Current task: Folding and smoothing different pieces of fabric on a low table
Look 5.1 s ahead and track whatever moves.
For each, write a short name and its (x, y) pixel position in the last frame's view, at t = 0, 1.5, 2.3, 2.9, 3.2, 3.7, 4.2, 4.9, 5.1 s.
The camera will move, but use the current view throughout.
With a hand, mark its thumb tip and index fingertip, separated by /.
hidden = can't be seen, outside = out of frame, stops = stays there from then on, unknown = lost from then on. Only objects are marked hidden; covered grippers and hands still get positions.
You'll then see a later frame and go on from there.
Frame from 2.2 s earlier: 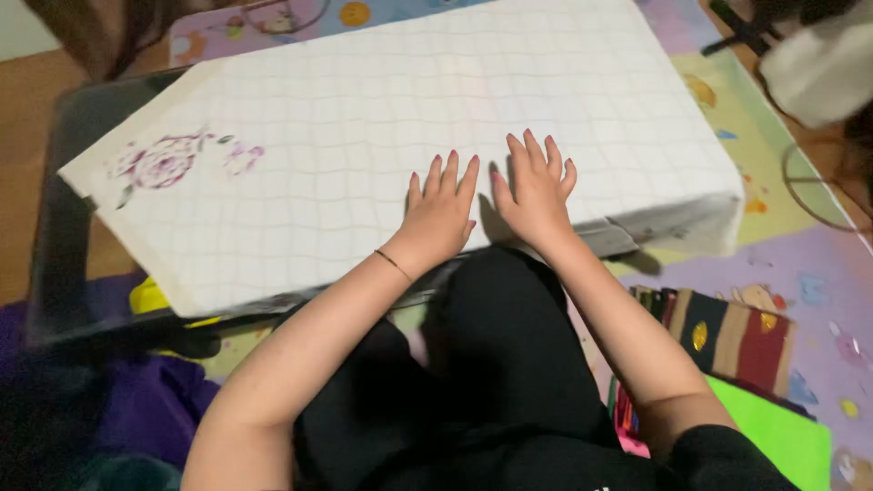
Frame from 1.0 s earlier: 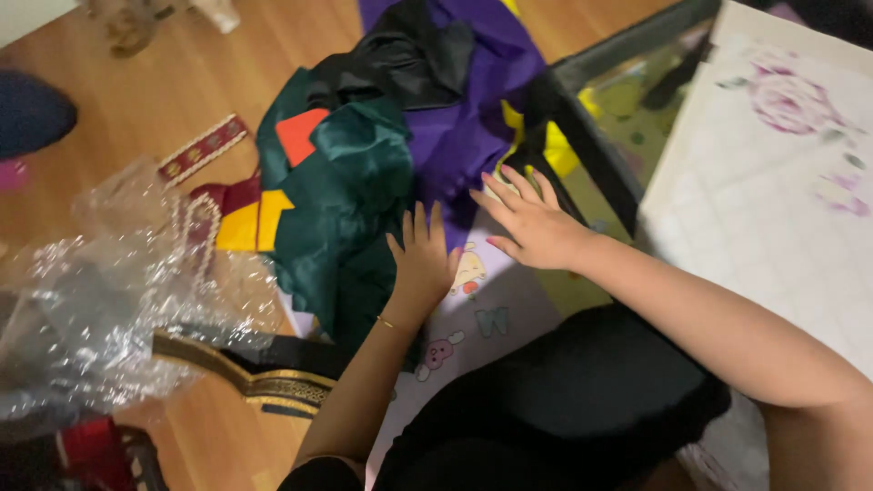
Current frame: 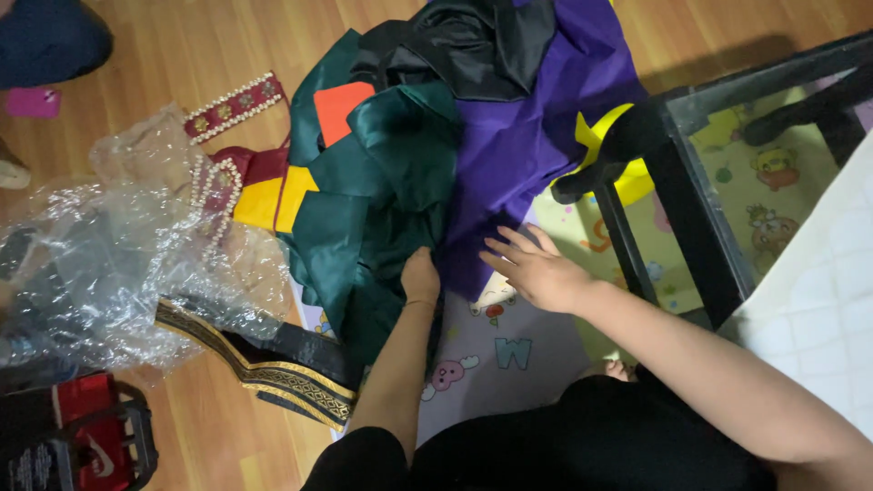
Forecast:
purple fabric sheet: (529, 136) (521, 131) (539, 207) outside outside outside outside outside outside
left hand: (425, 259)/(427, 255) (502, 193)/(516, 188) (632, 319)/(647, 271) (642, 382)/(526, 306) (804, 364)/(840, 378) outside outside outside outside
right hand: (512, 282)/(487, 255) (544, 259)/(531, 233) (599, 252)/(598, 233) outside outside outside outside outside outside

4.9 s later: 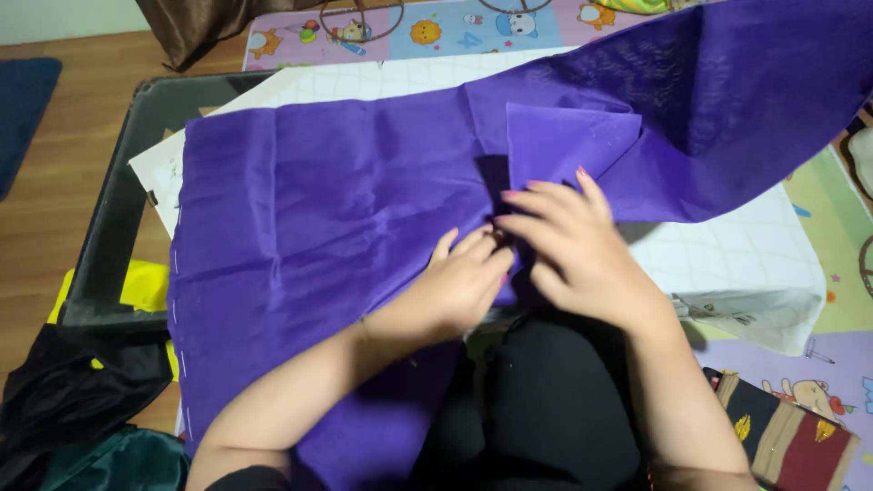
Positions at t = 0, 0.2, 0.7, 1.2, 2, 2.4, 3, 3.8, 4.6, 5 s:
purple fabric sheet: (436, 205) (425, 210) (383, 228) (401, 216) (410, 197) (409, 191) (418, 178) (410, 221) (454, 208) (441, 233)
left hand: (498, 277)/(515, 254) (466, 336)/(484, 276) (417, 290)/(422, 249) (353, 152)/(353, 140) (410, 261)/(433, 218) (400, 291)/(429, 226) (365, 298)/(382, 269) (395, 431)/(440, 418) (290, 344)/(321, 310) (313, 469)/(340, 405)
right hand: (539, 261)/(505, 220) (532, 281)/(503, 239) (644, 197)/(621, 177) (685, 239)/(661, 235) (528, 271)/(513, 256) (657, 228)/(633, 219) (549, 243)/(534, 213) (598, 225)/(558, 183) (683, 413)/(693, 404) (658, 425)/(637, 369)

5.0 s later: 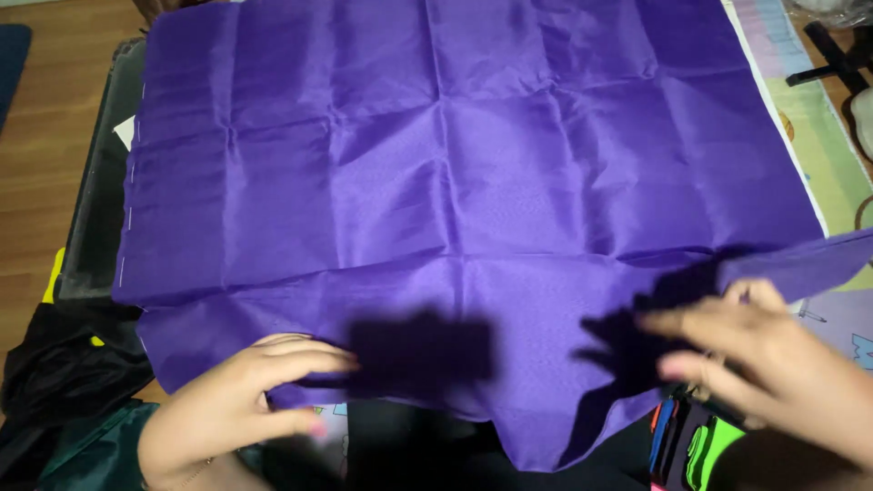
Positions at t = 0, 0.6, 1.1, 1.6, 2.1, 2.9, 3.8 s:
left hand: (325, 432)/(349, 369) (443, 135)/(428, 101) (446, 134)/(430, 98) (377, 122)/(339, 100) (404, 119)/(379, 90) (379, 257)/(375, 216) (397, 465)/(416, 437)
right hand: (667, 379)/(646, 326) (477, 134)/(480, 98) (486, 134)/(500, 103) (488, 123)/(501, 87) (493, 118)/(501, 87) (615, 230)/(606, 195) (524, 441)/(495, 400)

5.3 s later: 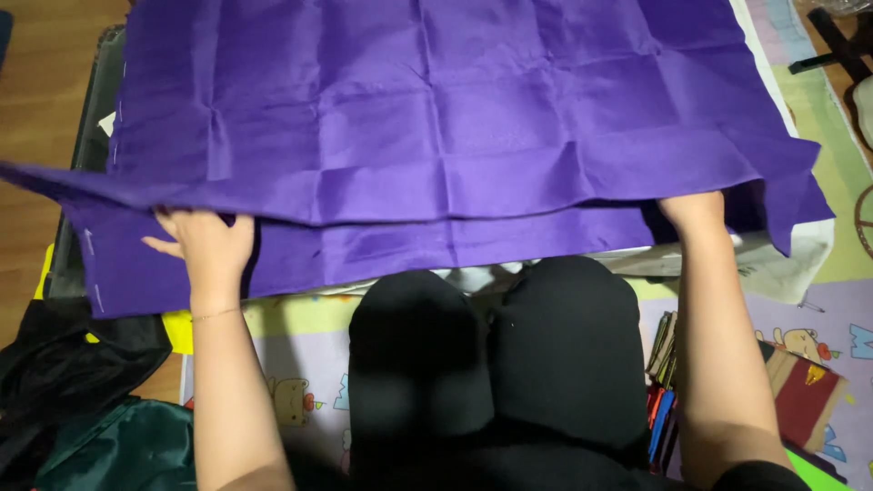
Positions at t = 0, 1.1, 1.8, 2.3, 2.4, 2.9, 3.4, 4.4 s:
purple fabric sheet: (443, 143) (444, 127) (437, 124) (434, 125) (435, 124) (453, 124) (439, 123) (437, 128)
left hand: (247, 207)/(203, 199) (417, 158)/(407, 108) (392, 123)/(368, 91) (300, 110)/(262, 83) (281, 109)/(242, 87) (452, 134)/(442, 89) (476, 130)/(460, 90) (481, 134)/(457, 91)
right hand: (641, 196)/(653, 197) (531, 125)/(537, 81) (483, 131)/(486, 102) (483, 133)/(492, 97) (482, 133)/(491, 97) (470, 117)/(473, 79) (568, 80)/(588, 49) (547, 109)/(555, 68)

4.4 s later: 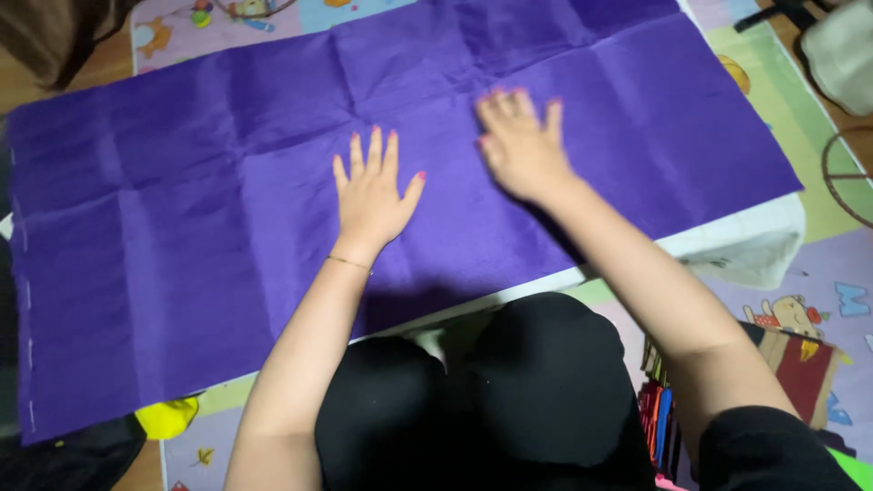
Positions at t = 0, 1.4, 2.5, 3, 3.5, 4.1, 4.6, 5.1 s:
purple fabric sheet: (375, 177) (394, 175) (396, 187) (377, 158) (383, 195) (391, 219) (390, 227) (364, 232)
left hand: (421, 177)/(388, 136) (401, 172)/(392, 133) (334, 73)/(319, 39) (306, 73)/(270, 26) (294, 71)/(296, 41) (324, 159)/(315, 102) (292, 157)/(299, 141) (188, 227)/(176, 230)
right hand: (484, 141)/(484, 97) (420, 167)/(410, 137) (435, 13)/(441, 23) outside (449, 128)/(437, 109) (482, 148)/(455, 62) (514, 111)/(508, 101) (589, 151)/(590, 150)

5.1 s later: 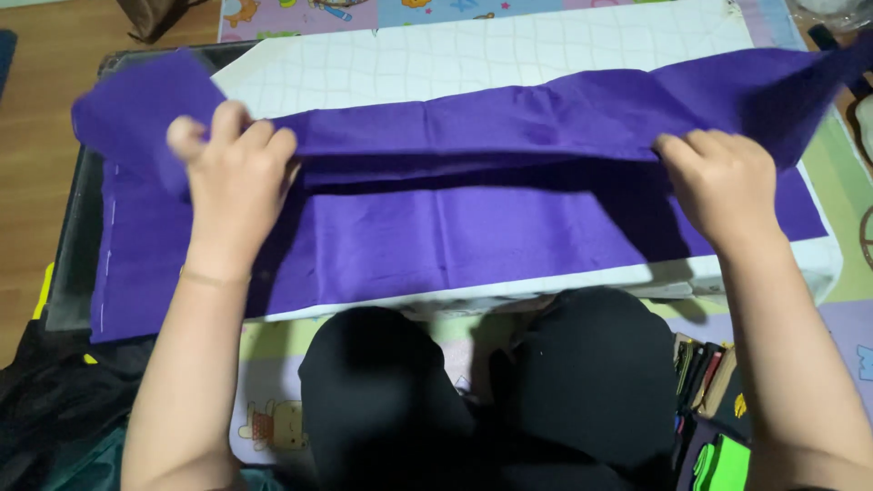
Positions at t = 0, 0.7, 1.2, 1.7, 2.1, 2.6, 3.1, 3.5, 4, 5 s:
purple fabric sheet: (443, 184) (458, 201) (451, 199) (456, 200) (456, 200) (462, 200) (458, 204) (459, 204) (461, 206) (463, 194)
left hand: (290, 151)/(282, 151) (290, 289)/(294, 243) (374, 186)/(346, 155) (416, 159)/(391, 116) (335, 162)/(304, 126) (262, 151)/(222, 126) (263, 141)/(218, 118) (253, 138)/(213, 113) (203, 137)/(170, 123) (432, 155)/(401, 122)
right hand: (667, 143)/(668, 142) (667, 243)/(658, 204) (597, 164)/(613, 135) (512, 146)/(513, 107) (478, 156)/(481, 122) (487, 156)/(497, 118) (487, 159)/(497, 120) (488, 159)/(498, 120) (485, 160)/(497, 122) (649, 124)/(678, 100)

